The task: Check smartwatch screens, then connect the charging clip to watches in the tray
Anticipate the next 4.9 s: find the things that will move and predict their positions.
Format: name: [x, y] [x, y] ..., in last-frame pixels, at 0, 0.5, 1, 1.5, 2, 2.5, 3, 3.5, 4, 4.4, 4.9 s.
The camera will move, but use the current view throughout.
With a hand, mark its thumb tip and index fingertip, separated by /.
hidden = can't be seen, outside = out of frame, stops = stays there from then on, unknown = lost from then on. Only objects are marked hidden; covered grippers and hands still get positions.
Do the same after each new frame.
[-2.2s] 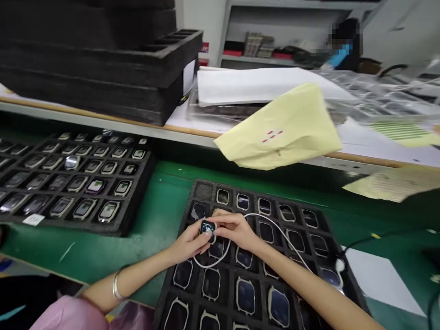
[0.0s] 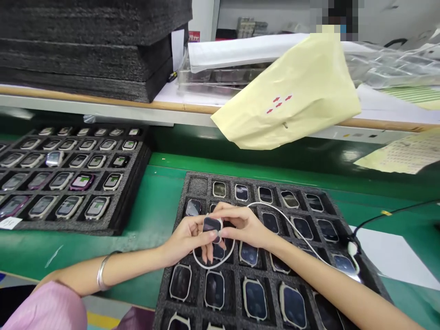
silver smartwatch: [212, 226] [209, 220] [215, 222] [216, 219] [199, 183] [198, 186] stops
silver smartwatch: [219, 189] [219, 189] [219, 189] [219, 189] [220, 189] [221, 188] [212, 222] [209, 227] [210, 229] stops
black charging clip with white cable: [214, 236] [210, 231] [212, 233] [211, 229] [211, 223] [211, 218] [210, 227] [209, 234] stops
left hand: [219, 233]/[220, 231] [211, 221]/[214, 222] [212, 222]/[212, 226] [215, 226]/[215, 225] [212, 223]/[210, 238] [218, 234]/[220, 223] [221, 234]/[221, 226] [218, 233]/[218, 230] [218, 234]/[217, 231] [219, 234]/[219, 229] [219, 233]/[220, 228]
right hand: [221, 234]/[209, 216] [212, 235]/[210, 210] [209, 236]/[203, 207] [217, 223]/[210, 211] [201, 188]/[198, 180] [218, 196]/[220, 185] [215, 230]/[207, 211] [209, 239]/[206, 218] stops

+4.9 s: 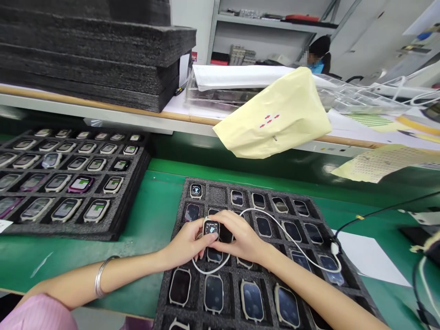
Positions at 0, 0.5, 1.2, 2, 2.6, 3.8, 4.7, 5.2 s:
silver smartwatch: [212, 230] [219, 192] [217, 196] stops
silver smartwatch: [237, 197] [240, 201] [245, 207] [240, 227] [248, 217] [246, 244] [257, 219] [232, 234]
black charging clip with white cable: [211, 237] [215, 228] [234, 221] [230, 216] [226, 214] [219, 221] [221, 221] [228, 239]
left hand: [219, 233]/[218, 229] [227, 243]/[224, 228] [248, 242]/[240, 226] [236, 220]/[232, 226] [241, 225]/[236, 220] [246, 248]/[228, 225] [246, 245]/[239, 227] [247, 266]/[247, 245]
right hand: [210, 240]/[207, 220] [218, 197]/[216, 184] [242, 216]/[240, 200] [234, 239]/[235, 212] [253, 214]/[240, 205] [257, 271]/[236, 228] [266, 224]/[247, 205] [229, 241]/[226, 223]

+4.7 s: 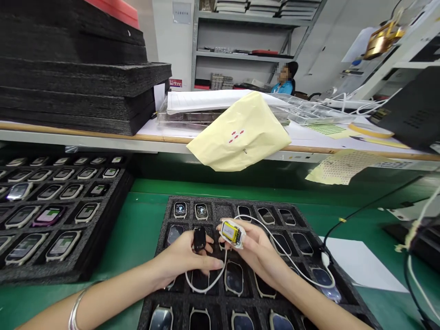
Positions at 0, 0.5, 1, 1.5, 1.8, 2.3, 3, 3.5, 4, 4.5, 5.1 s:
silver smartwatch: [232, 234] [212, 254] [210, 262] [208, 255] [196, 249] [186, 242] [214, 226] [210, 212] stops
silver smartwatch: [244, 213] [244, 213] [244, 213] [244, 213] [244, 213] [244, 213] [237, 212] [233, 212] [227, 221] [211, 244] [208, 244]
black charging clip with white cable: [199, 239] [207, 259] [212, 271] [208, 266] [196, 260] [187, 253] [207, 238] [209, 238] [210, 239] [206, 249] [205, 253]
black foam tray of smartwatches: [247, 276] [247, 276] [247, 276] [248, 285] [240, 283] [228, 283] stops
left hand: [224, 265]/[219, 245] [227, 290]/[228, 264] [228, 276]/[220, 267] [221, 262]/[214, 269] [204, 255]/[199, 261] [198, 248]/[197, 255] [220, 241]/[216, 249] [221, 247]/[221, 251] [222, 267]/[221, 248] [221, 251]/[216, 252] [219, 250]/[211, 252]
right hand: [240, 237]/[224, 219] [211, 262]/[206, 242] [210, 275]/[209, 250] [289, 227]/[287, 225] [284, 239]/[296, 259] [344, 297]/[353, 317] [210, 232]/[210, 221] [226, 217]/[220, 205] [225, 231]/[222, 216] [212, 251]/[205, 234] [209, 255]/[203, 236]

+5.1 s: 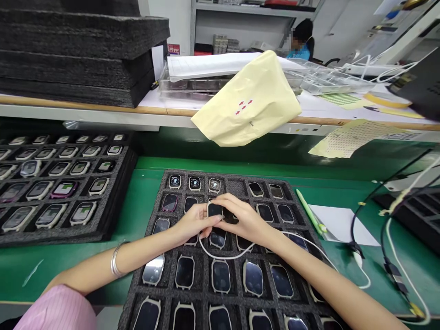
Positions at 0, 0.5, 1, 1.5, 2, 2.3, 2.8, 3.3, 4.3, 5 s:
silver smartwatch: [214, 213] [216, 213] [217, 215] [220, 213] [218, 213] [240, 184] [237, 188] stops
silver smartwatch: [256, 189] [256, 189] [256, 189] [256, 189] [256, 189] [257, 190] [258, 191] [238, 192] [218, 217] [226, 209]
black charging clip with white cable: [212, 219] [214, 221] [216, 221] [218, 220] [216, 219] [218, 212] [218, 214] [217, 208] [216, 223] [217, 214]
left hand: [225, 216]/[218, 219] [227, 218]/[221, 221] [226, 218]/[223, 220] [229, 218]/[227, 217] [229, 220]/[223, 218] [233, 226]/[227, 218] [232, 227]/[229, 219] [228, 232]/[228, 218] [226, 222]/[222, 222] [231, 224]/[225, 218]
right hand: [216, 221]/[210, 205] [217, 221]/[212, 206] [218, 222]/[212, 205] [220, 223]/[214, 204] [220, 223]/[214, 206] [234, 194]/[234, 181] [265, 195]/[255, 184] [239, 202]/[238, 188] [216, 223]/[214, 209] [228, 215]/[225, 198]

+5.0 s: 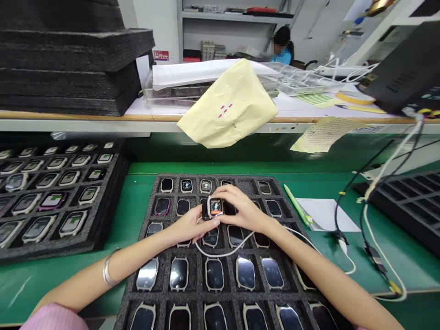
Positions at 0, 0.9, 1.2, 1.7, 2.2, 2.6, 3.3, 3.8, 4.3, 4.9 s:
silver smartwatch: [215, 206] [247, 188] stops
silver smartwatch: [265, 187] [270, 188] [227, 203] [206, 211] [208, 215] [208, 216] [208, 215] [209, 216] [210, 216] [214, 230]
black charging clip with white cable: [207, 212] [210, 212] [209, 210] [205, 216] [207, 222] [207, 222] [208, 222] [208, 223] [209, 224] [212, 238]
left hand: [220, 220]/[216, 215] [220, 227]/[220, 215] [219, 236]/[218, 215] [217, 217]/[218, 209] [215, 220]/[211, 221] [216, 221]/[212, 221] [217, 220]/[214, 219] [216, 218]/[213, 225] [210, 210]/[218, 224] [216, 228]/[221, 231]
right hand: [218, 212]/[214, 196] [266, 191]/[268, 184] [231, 208]/[227, 191] [211, 217]/[204, 203] [209, 222]/[203, 207] [209, 223]/[204, 206] [210, 223]/[205, 206] [209, 226]/[204, 207] [212, 210]/[204, 206] [221, 234]/[207, 215]

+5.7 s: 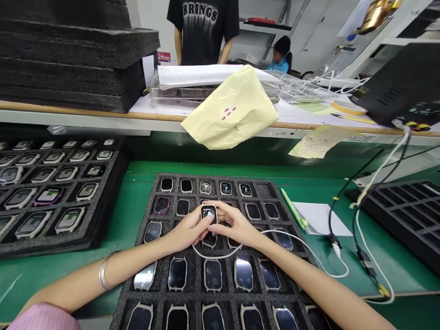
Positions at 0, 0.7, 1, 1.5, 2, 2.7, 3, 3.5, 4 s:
left hand: [214, 216]/[216, 216] [214, 219]/[209, 220] [215, 221]/[208, 221] [216, 223]/[211, 221] [216, 224]/[211, 221] [217, 223]/[212, 224] [218, 222]/[211, 223] [214, 216]/[210, 219] [219, 232]/[218, 223]
right hand: [210, 229]/[204, 205] [211, 229]/[205, 208] [211, 230]/[206, 210] [211, 231]/[206, 211] [212, 232]/[206, 212] [212, 234]/[207, 215] [215, 232]/[210, 212] [211, 225]/[208, 198] [213, 223]/[208, 200]

